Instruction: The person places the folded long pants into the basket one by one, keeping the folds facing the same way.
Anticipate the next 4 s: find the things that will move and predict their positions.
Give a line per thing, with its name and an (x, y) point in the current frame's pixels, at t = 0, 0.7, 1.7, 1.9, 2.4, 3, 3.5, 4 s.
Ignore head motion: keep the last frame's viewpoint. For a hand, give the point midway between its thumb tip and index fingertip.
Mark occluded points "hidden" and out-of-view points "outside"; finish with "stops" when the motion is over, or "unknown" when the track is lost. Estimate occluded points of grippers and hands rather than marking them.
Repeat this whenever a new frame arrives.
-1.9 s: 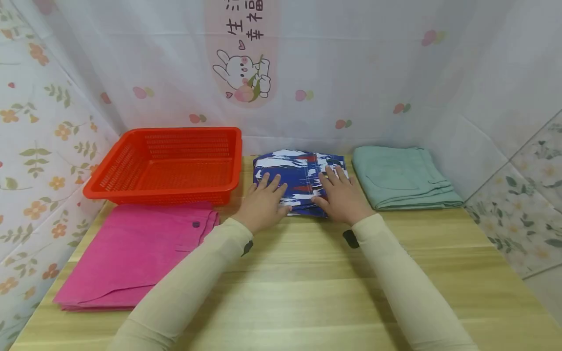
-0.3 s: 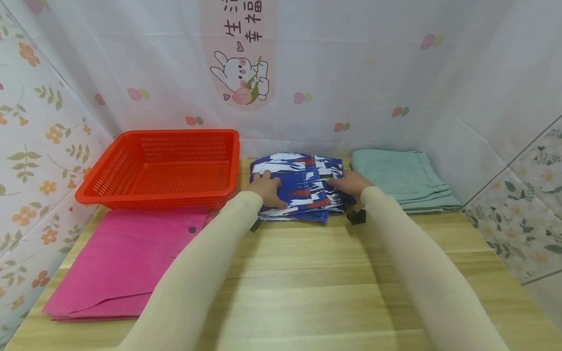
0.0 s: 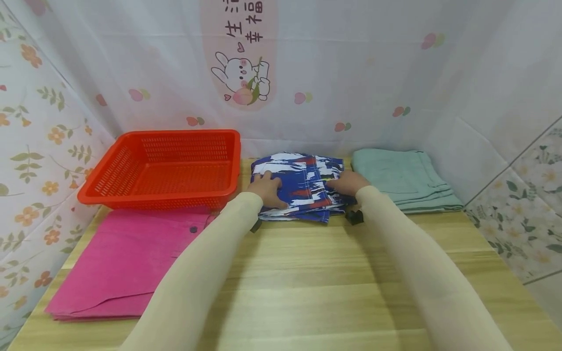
left hand: (287, 197) (287, 197) (287, 197) (287, 197) (287, 197) (267, 189) (264, 188) (261, 193)

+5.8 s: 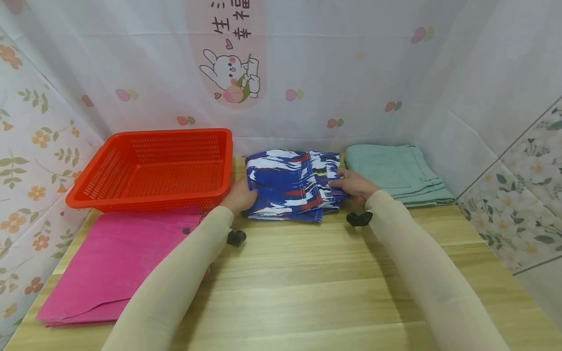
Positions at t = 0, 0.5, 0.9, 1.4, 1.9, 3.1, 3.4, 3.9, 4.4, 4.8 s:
folded blue, white and red patterned pants: (293, 184) (295, 182) (296, 178) (296, 175) (294, 171) (287, 167) (286, 165) (283, 164) (279, 162) (273, 159)
left hand: (258, 183) (264, 177) (264, 173) (264, 170) (259, 168) (244, 171) (239, 172) (236, 172) (229, 169) (223, 166)
right hand: (333, 179) (334, 178) (338, 172) (339, 168) (339, 164) (339, 160) (338, 160) (336, 158) (332, 156) (327, 153)

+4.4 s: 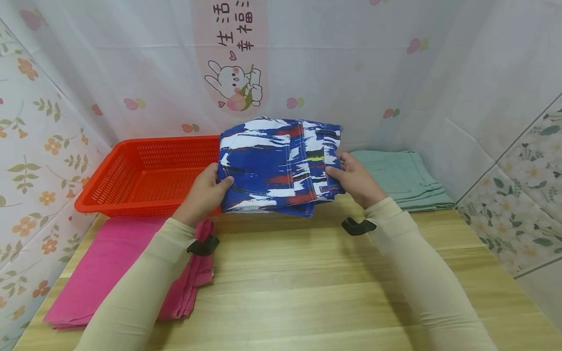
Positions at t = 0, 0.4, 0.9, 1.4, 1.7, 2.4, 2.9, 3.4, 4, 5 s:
folded blue, white and red patterned pants: (280, 167) (275, 164) (267, 163) (259, 161) (257, 160) (249, 159) (242, 158) (237, 158) (228, 155) (212, 154)
left hand: (232, 174) (226, 171) (219, 171) (211, 169) (208, 168) (201, 165) (193, 163) (189, 163) (180, 161) (163, 159)
right hand: (332, 160) (327, 158) (320, 157) (313, 154) (310, 154) (301, 151) (294, 151) (289, 151) (281, 148) (267, 146)

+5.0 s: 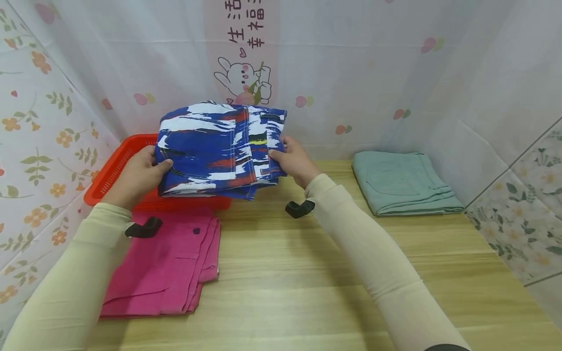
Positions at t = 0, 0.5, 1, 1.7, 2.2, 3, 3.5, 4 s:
folded blue, white and red patterned pants: (220, 151) (212, 149) (203, 150) (195, 148) (189, 147) (178, 147) (174, 146) (172, 151)
left hand: (172, 155) (162, 154) (152, 155) (142, 154) (136, 153) (123, 153) (116, 153) (114, 158)
right hand: (275, 145) (267, 145) (259, 146) (251, 145) (244, 146) (235, 146) (230, 148) (226, 151)

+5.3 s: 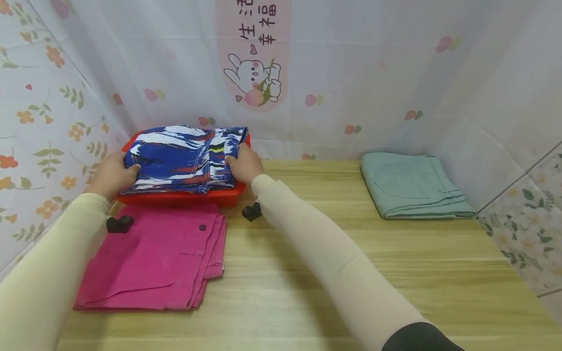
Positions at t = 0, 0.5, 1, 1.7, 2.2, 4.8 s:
right hand: (234, 152) (234, 152) (234, 152) (239, 159) (239, 161) (246, 167)

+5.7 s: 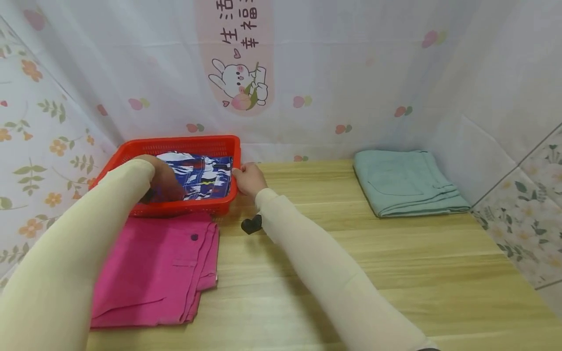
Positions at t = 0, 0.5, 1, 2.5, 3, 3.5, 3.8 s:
left hand: (189, 198) (218, 199) (220, 202) (173, 175) (178, 180) (187, 173) (200, 155)

